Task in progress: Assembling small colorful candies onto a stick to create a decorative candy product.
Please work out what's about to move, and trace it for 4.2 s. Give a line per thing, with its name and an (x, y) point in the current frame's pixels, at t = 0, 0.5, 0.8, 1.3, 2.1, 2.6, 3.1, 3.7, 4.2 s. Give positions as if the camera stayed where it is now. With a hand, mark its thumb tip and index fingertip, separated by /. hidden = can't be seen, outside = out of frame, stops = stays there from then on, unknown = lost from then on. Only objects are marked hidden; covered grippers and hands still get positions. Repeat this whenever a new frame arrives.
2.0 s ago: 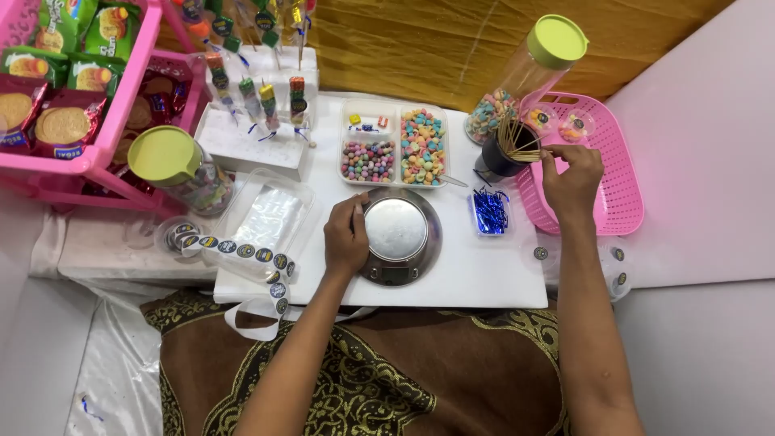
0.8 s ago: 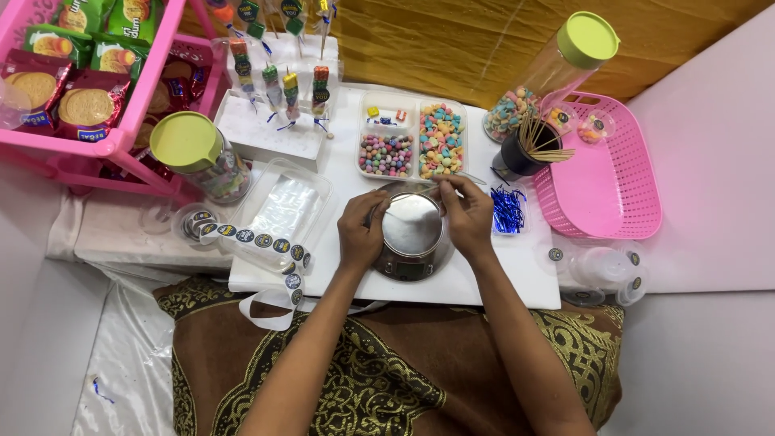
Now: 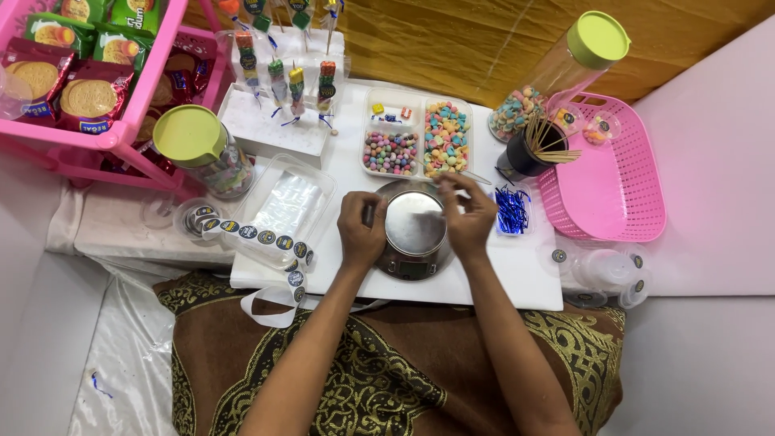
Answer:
wooden skewer: (418, 185) (365, 186) (392, 178) (361, 168) (358, 171) (361, 168) (363, 166) (376, 178) (374, 177)
blue square candy: hidden hidden hidden hidden hidden (405, 138) (414, 208) (421, 216) (421, 216)
left hand: (385, 199)/(379, 198) (390, 202)/(391, 204) (388, 203)/(391, 195) (381, 195)/(384, 198) (368, 192)/(373, 199) stops
right hand: (443, 183)/(440, 176) (397, 208)/(402, 198) (392, 214)/(398, 197) (394, 193)/(397, 182) (394, 119)/(386, 120) (408, 148)/(412, 126) (423, 214)/(413, 196) (436, 157)/(428, 148) (414, 118)/(410, 116)

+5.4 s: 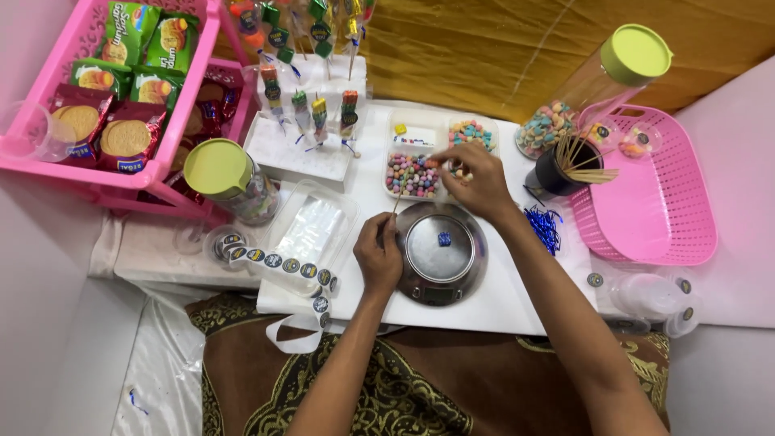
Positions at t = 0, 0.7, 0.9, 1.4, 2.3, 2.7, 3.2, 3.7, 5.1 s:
orange square candy: (430, 162) (416, 237) (416, 237) (416, 233) (425, 234) stops
yellow square candy: (400, 128) (400, 128) (400, 128) (400, 128) (397, 131) (415, 128) (443, 212) (436, 224) (436, 226)
right hand: (436, 171)/(431, 157) (444, 213)/(443, 210) (432, 217)/(433, 213) (417, 234)/(418, 226) (417, 139)/(397, 139) (419, 136)/(410, 132) (448, 223)/(449, 217) (445, 233)/(446, 229) (403, 130)/(411, 150)

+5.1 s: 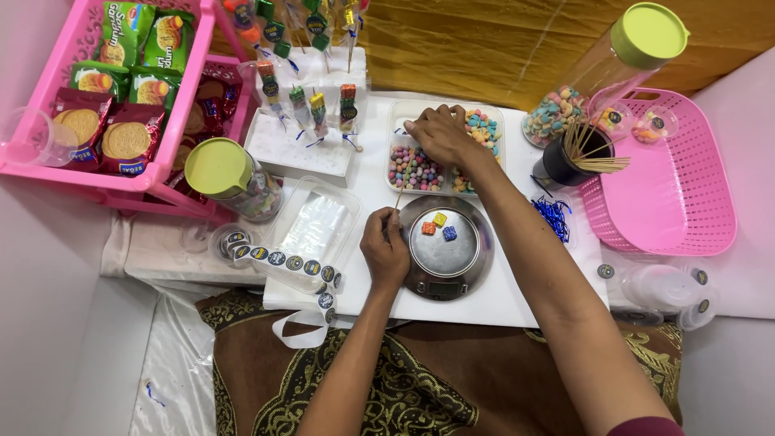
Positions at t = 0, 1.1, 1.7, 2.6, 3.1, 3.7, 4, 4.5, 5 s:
green square candy: hidden hidden hidden hidden hidden hidden hidden (450, 121) (468, 241)
right hand: (406, 121)/(415, 141) (466, 220)/(461, 210) (461, 175)/(457, 167) (444, 139)/(424, 136) (438, 145)/(433, 137) (450, 134)/(435, 125) (449, 139)/(432, 136) (454, 124)/(447, 111) (474, 246)/(468, 240)

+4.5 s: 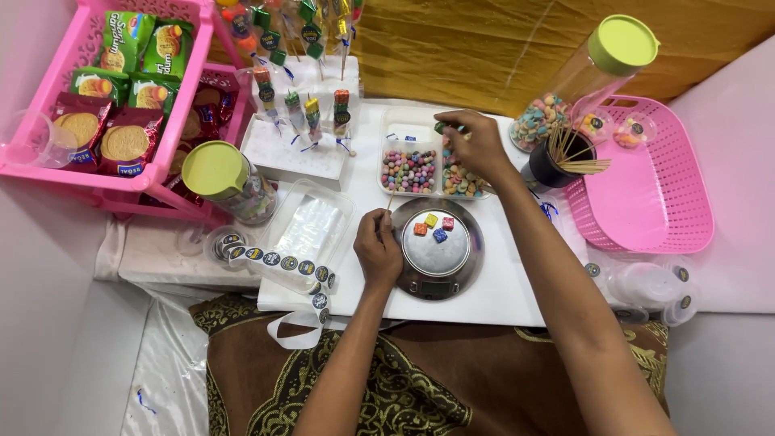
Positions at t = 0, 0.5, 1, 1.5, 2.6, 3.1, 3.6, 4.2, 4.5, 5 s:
wooden skewer: (390, 202) (387, 201) (383, 198) (399, 276) (439, 277) (438, 281) (441, 281) (442, 279) (442, 278) (435, 275)
green square candy: (440, 126) (458, 240) (462, 241) (462, 242) (470, 244) (462, 249) (459, 247) (459, 247) (457, 249) (450, 253)
left hand: (383, 214)/(387, 215) (382, 213)/(386, 214) (380, 215)/(385, 215) (390, 287)/(392, 283) (418, 311)/(420, 308) (417, 311)/(417, 309) (424, 313)/(426, 313) (425, 307)/(427, 304) (427, 302)/(429, 300) (420, 295)/(422, 293)
right hand: (444, 129)/(436, 116) (464, 246)/(458, 240) (462, 245)/(463, 236) (463, 244)/(465, 237) (469, 243)/(466, 238) (462, 254)/(463, 242) (463, 250)/(463, 246) (460, 252)/(462, 248) (458, 254)/(460, 250) (456, 257)/(455, 255)

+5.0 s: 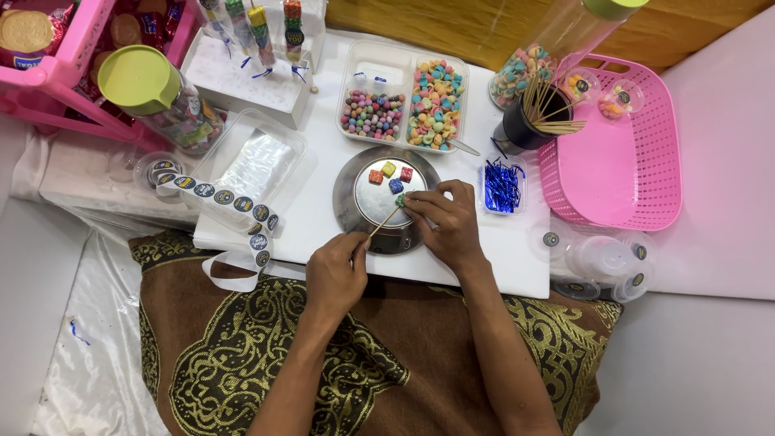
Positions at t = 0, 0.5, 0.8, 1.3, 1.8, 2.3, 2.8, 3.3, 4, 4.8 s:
wooden skewer: (383, 223) (385, 214) (385, 210) (382, 213) (363, 219) (369, 222) (378, 220) (380, 221) (381, 215) (382, 213)
green square candy: (401, 201) (390, 207) (384, 211) (376, 218) (352, 228) (358, 232) (367, 229) (372, 229) (374, 222) (377, 219)
left hand: (363, 242)/(367, 240) (362, 229)/(363, 235) (361, 230)/(363, 235) (356, 236)/(358, 240) (329, 246)/(332, 250) (333, 248)/(337, 253) (345, 249)/(348, 254) (349, 247)/(353, 251) (353, 241)/(357, 244) (356, 240)/(360, 241)
right hand: (406, 206)/(405, 203) (393, 212)/(393, 209) (388, 217)/(388, 212) (402, 205)/(397, 196) (397, 197)/(396, 183) (404, 196)/(398, 185) (408, 191)/(408, 188) (406, 190)/(406, 190) (400, 198)/(400, 197) (398, 201)/(398, 193)

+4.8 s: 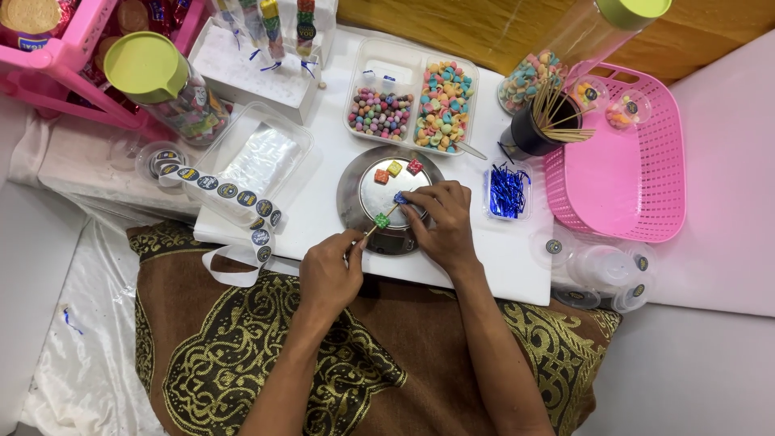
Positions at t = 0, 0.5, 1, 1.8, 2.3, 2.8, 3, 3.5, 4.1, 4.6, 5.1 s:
blue square candy: (400, 199) (397, 202) (394, 206) (378, 213) (381, 214) (382, 214) (382, 214) (383, 212) (388, 208) (388, 208) (391, 214)
red square candy: (414, 167) (414, 167) (414, 167) (412, 168) (409, 182) (408, 183) (410, 182) (408, 183) (406, 188) (400, 198) (403, 206)
right hand: (404, 203)/(404, 195) (401, 206)/(401, 199) (398, 209)/(398, 203) (416, 185)/(417, 162) (412, 188)/(414, 185) (412, 190)/(414, 186) (411, 189)/(413, 185) (411, 190)/(414, 187) (409, 194)/(412, 194) (407, 202)/(405, 195) (407, 206)/(404, 198)

